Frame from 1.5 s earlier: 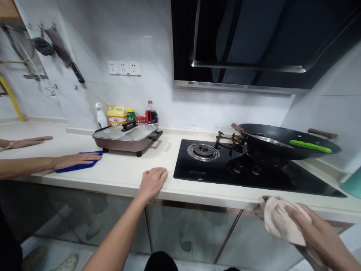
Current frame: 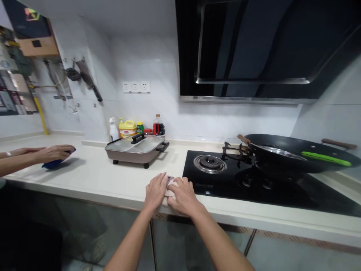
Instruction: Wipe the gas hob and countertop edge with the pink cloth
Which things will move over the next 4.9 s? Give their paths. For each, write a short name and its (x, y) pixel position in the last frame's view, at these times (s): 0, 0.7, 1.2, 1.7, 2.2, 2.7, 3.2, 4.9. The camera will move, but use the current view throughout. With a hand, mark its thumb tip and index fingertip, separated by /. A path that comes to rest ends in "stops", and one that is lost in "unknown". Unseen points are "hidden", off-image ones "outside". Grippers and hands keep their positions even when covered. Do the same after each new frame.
pink cloth: (171, 189) (262, 206) (323, 213) (292, 207) (286, 193) (234, 196) (229, 172) (333, 215)
left hand: (165, 178)/(167, 174) (169, 180)/(169, 181) (171, 181)/(170, 182) (172, 183)/(170, 182) (173, 182)/(169, 182) (173, 183)/(170, 183) (172, 185)/(170, 186) (170, 183)/(168, 183)
right hand: (170, 199)/(168, 191) (274, 211)/(268, 203) (327, 210)/(333, 205) (293, 202)/(288, 194) (282, 190)/(285, 185) (238, 198)/(235, 190) (226, 167)/(227, 163) (332, 213)/(335, 207)

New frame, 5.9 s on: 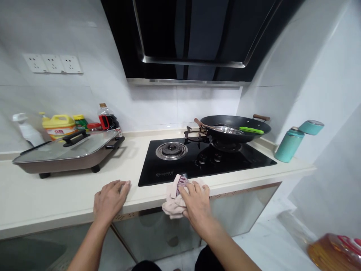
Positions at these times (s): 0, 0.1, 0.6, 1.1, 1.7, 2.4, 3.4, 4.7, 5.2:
pink cloth: (178, 198) (179, 200) (182, 196) (240, 184) (250, 182) (139, 205) (156, 207) (94, 219) (102, 205)
left hand: (128, 183)/(127, 184) (128, 183)/(126, 184) (128, 184)/(126, 184) (126, 183)/(124, 185) (130, 183)/(127, 185) (126, 184)/(129, 182) (162, 206)/(156, 190) (95, 222)/(89, 206) (93, 189)/(94, 186)
right hand: (185, 210)/(179, 189) (184, 206)/(178, 188) (185, 204)/(180, 190) (251, 189)/(239, 174) (258, 187)/(248, 173) (144, 216)/(142, 197) (185, 174)/(184, 169) (194, 178)/(193, 174) (193, 177)/(192, 173)

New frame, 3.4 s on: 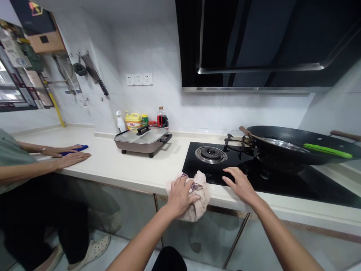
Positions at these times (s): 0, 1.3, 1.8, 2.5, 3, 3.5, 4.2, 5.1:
pink cloth: (193, 197) (148, 188) (156, 179) (195, 175) (194, 178) (203, 181) (157, 180) (168, 162)
left hand: (198, 198)/(194, 182) (148, 191)/(146, 177) (153, 166)/(152, 164) (183, 163)/(184, 159) (213, 182)/(209, 174) (219, 182)/(213, 168) (166, 174)/(162, 170) (175, 159)/(171, 153)
right hand: (224, 177)/(223, 172) (232, 184)/(230, 180) (231, 182)/(229, 179) (231, 182)/(229, 180) (231, 183)/(229, 180) (233, 183)/(230, 180) (232, 184)/(230, 180) (233, 197)/(231, 184)

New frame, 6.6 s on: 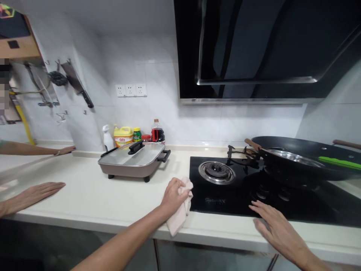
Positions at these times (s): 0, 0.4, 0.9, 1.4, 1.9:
pink cloth: (180, 205) (191, 182) (193, 170) (213, 201) (249, 211)
left hand: (186, 190)/(187, 189) (199, 176)/(198, 171) (199, 164)/(197, 164) (226, 197)/(225, 194) (266, 211)/(262, 206)
right hand: (254, 221)/(249, 208) (255, 225)/(249, 209) (256, 221)/(248, 207) (255, 215)/(254, 201) (264, 209)/(263, 200)

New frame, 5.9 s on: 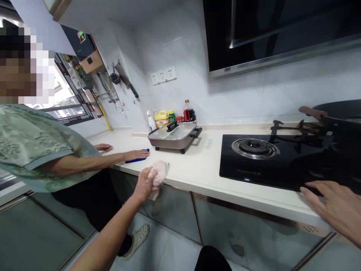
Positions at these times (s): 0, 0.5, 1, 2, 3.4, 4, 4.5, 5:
pink cloth: (158, 177) (172, 181) (231, 194) (243, 199) outside (315, 199) (279, 173) (271, 163)
left hand: (158, 186)/(158, 174) (176, 187)/(171, 175) (253, 216)/(239, 193) (252, 210)/(249, 192) (209, 168)/(206, 168) (209, 168)/(206, 169) stops

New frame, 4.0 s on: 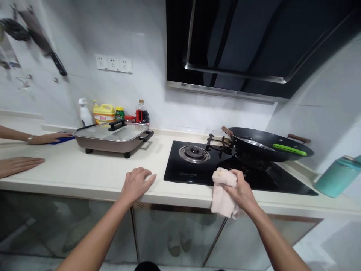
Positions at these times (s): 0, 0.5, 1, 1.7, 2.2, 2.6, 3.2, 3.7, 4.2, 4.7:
pink cloth: (225, 193) (208, 176) (204, 169) (215, 156) (210, 163) (185, 162) (178, 150) (173, 153) (175, 172) (208, 167)
right hand: (223, 184)/(228, 173) (207, 182)/(208, 170) (203, 165)/(205, 163) (209, 150)/(211, 151) (205, 164)/(205, 160) (182, 166)/(180, 160) (172, 148)/(175, 144) (169, 156)/(169, 149) (170, 179)/(168, 167) (206, 167)/(208, 161)

